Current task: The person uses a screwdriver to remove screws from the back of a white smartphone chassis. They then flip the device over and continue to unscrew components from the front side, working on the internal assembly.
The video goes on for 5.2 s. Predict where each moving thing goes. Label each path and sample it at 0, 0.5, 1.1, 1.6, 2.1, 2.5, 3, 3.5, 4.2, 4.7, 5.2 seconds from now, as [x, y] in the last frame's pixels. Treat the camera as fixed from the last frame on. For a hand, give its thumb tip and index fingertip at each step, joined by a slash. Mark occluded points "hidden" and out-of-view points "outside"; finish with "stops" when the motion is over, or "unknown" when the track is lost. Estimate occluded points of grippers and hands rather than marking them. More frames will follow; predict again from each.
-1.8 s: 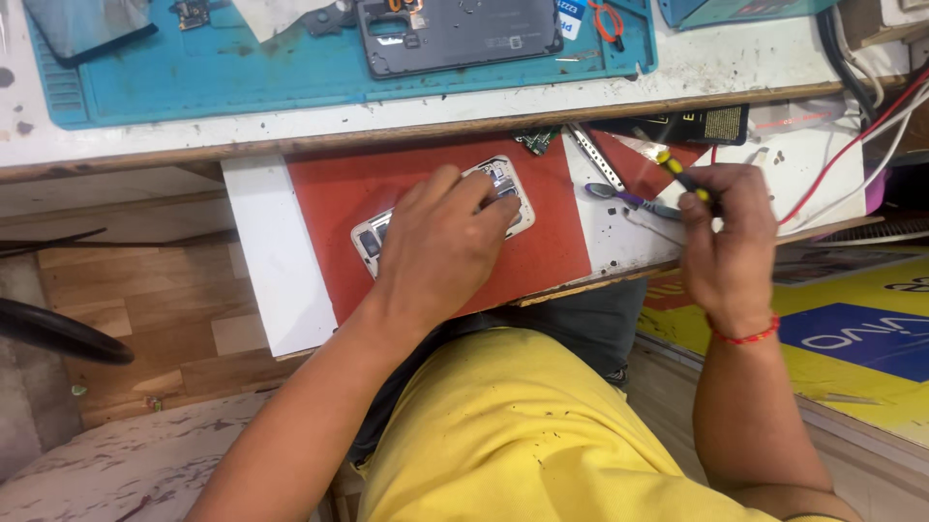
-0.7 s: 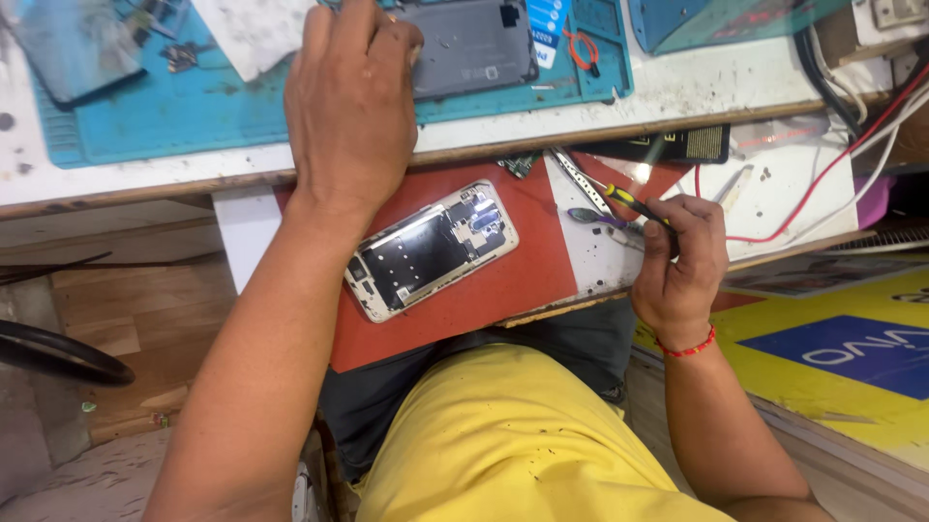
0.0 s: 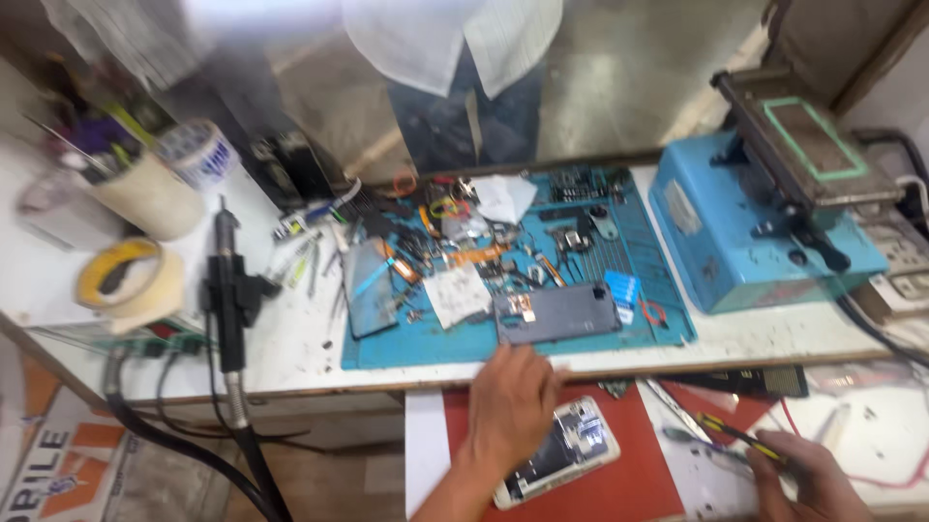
white smartphone chassis: [555, 452] [539, 400] [536, 421] [543, 420] stops
yellow and black screwdriver: [734, 434] [702, 385] [644, 388] [609, 385] [595, 377] [585, 376] [572, 374] [566, 382] [579, 382] [574, 380] [612, 373]
left hand: [561, 372]/[542, 381] [553, 436]/[509, 373] [544, 460]/[529, 402] [559, 458]/[538, 400] [558, 456]/[539, 396] [553, 454]/[536, 399] [557, 453]/[538, 398] [555, 453]/[537, 398] [555, 458]/[539, 402] [555, 454]/[539, 400] [559, 439]/[540, 394]
right hand: [753, 448]/[765, 441] [679, 401]/[722, 379] [636, 389]/[687, 386] [600, 390]/[639, 387] [588, 381]/[604, 370] [582, 381]/[583, 362] [568, 376]/[588, 345] [570, 386]/[579, 365] [584, 374]/[602, 352] [587, 381]/[582, 366] [621, 379]/[624, 365]

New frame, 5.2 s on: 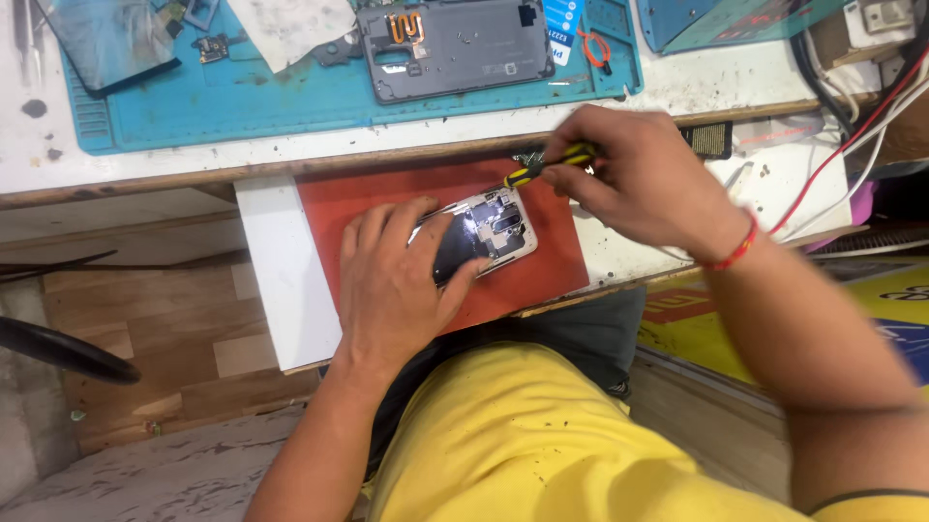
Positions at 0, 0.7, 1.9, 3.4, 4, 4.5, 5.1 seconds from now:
yellow and black screwdriver: [540, 168] [563, 233] [618, 218] [543, 198] [539, 196] [554, 192] [554, 189]
left hand: [478, 264]/[448, 213] [483, 277]/[455, 212] [486, 283]/[457, 215] [499, 287]/[454, 212] [483, 278]/[450, 217] [484, 272]/[457, 217] [480, 270]/[452, 217]
right hand: [553, 174]/[555, 154] [568, 241]/[574, 227] [629, 219]/[640, 214] [570, 205]/[557, 194] [555, 204]/[544, 170] [567, 203]/[562, 176] [568, 196]/[569, 170]

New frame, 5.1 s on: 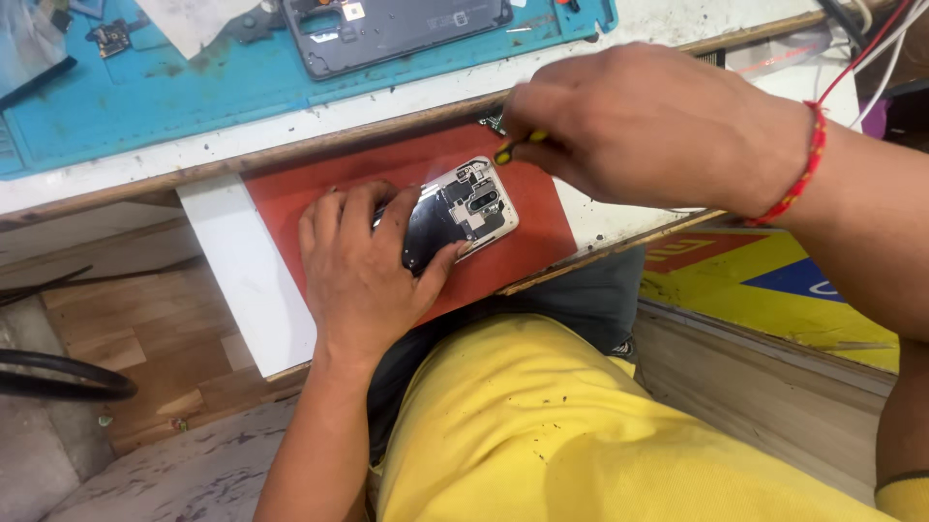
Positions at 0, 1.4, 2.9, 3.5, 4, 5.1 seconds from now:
yellow and black screwdriver: [517, 148] [504, 124] [542, 138] [589, 187] [567, 175] [579, 226]
left hand: [453, 246]/[414, 192] [454, 249]/[412, 193] [456, 250]/[413, 193] [469, 256]/[420, 189] [464, 263]/[422, 187] [463, 267]/[435, 193]
right hand: [533, 155]/[532, 124] [525, 133]/[501, 117] [554, 156]/[546, 132] [599, 191]/[611, 178] [578, 184]/[587, 170] [596, 234]/[598, 224]

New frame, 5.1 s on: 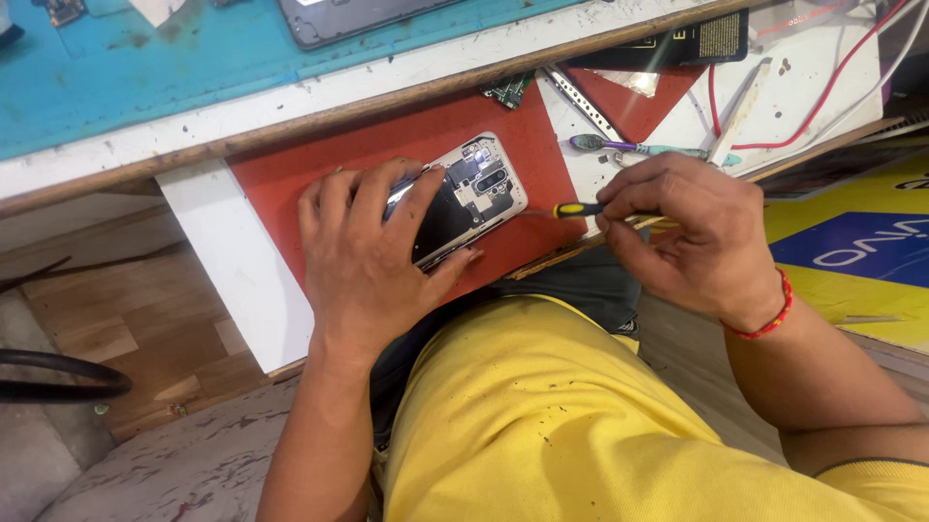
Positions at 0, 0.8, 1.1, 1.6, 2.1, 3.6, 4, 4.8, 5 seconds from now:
white smartphone chassis: [440, 210] [431, 209] [423, 212] [420, 209] [499, 221] [370, 210] [401, 199] [433, 187] [430, 192]
yellow and black screwdriver: [592, 210] [614, 178] [602, 151] [610, 179] [610, 179] [610, 179] [610, 179] [593, 179] [588, 179]
left hand: [467, 255]/[436, 177] [455, 261]/[411, 171] [444, 274]/[371, 177] [410, 253]/[399, 224] [503, 288]/[514, 270] [362, 265]/[336, 220] [390, 279]/[374, 235] [503, 349]/[493, 323] [495, 319]/[476, 303]
right hand: [610, 220]/[613, 209] [619, 186]/[635, 182] [620, 174]/[621, 165] [590, 185]/[550, 176] [586, 151]/[533, 137] outside [454, 246]/[443, 177] [484, 135]/[491, 110] [590, 168]/[609, 149]

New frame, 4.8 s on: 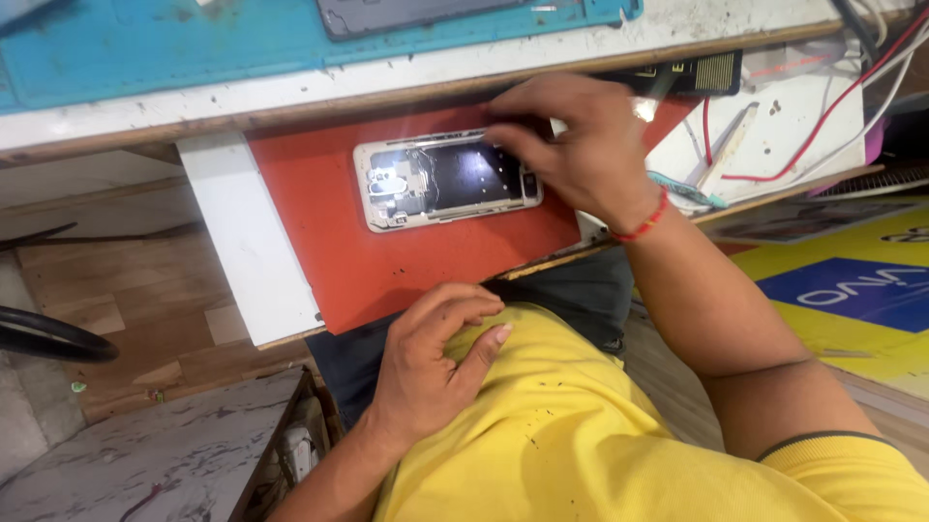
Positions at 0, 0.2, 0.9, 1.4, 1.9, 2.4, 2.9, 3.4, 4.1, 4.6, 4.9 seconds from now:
white smartphone chassis: [449, 178] [446, 182] [474, 180] [446, 183] [454, 190] [451, 187] [441, 189] [447, 192] [441, 188] stops
yellow and black screwdriver: [595, 185] [591, 185] [638, 186] [601, 120] [596, 136] [569, 123] [543, 110] [535, 120] [536, 110] [538, 116] [530, 126]
left hand: [502, 334]/[494, 309] [497, 305]/[480, 289] [474, 246]/[446, 164] [476, 228]/[473, 162] [472, 233]/[444, 178] [468, 229]/[444, 175] [463, 231]/[436, 174] stops
right hand: [500, 135]/[507, 113] [593, 173]/[611, 157] [649, 198]/[657, 179] [639, 142]/[616, 121] [614, 138]/[612, 123] [560, 115]/[554, 103] [563, 136]/[548, 108] [546, 130]/[540, 95] [561, 121]/[550, 96] [557, 125]/[557, 105] [559, 127]/[545, 107]

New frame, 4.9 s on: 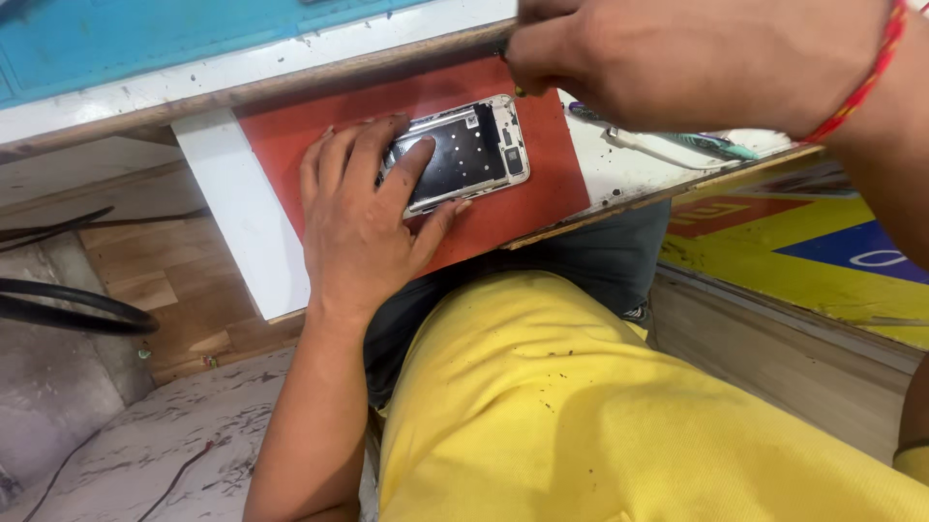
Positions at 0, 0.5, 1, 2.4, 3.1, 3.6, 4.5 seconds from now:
yellow and black screwdriver: [523, 90] [526, 87] [555, 62] [538, 69] [525, 69] hidden hidden
left hand: [455, 207]/[425, 150] [453, 211]/[424, 152] [471, 208]/[433, 146] [504, 191]/[461, 115] [504, 187]/[462, 115] [502, 188]/[460, 111] [495, 196]/[455, 120]
right hand: [550, 90]/[535, 67] [542, 88]/[539, 63] [564, 74]/[566, 46] [552, 76]/[549, 52] [533, 74]/[543, 48] [540, 74]/[553, 63] [498, 82]/[514, 55]

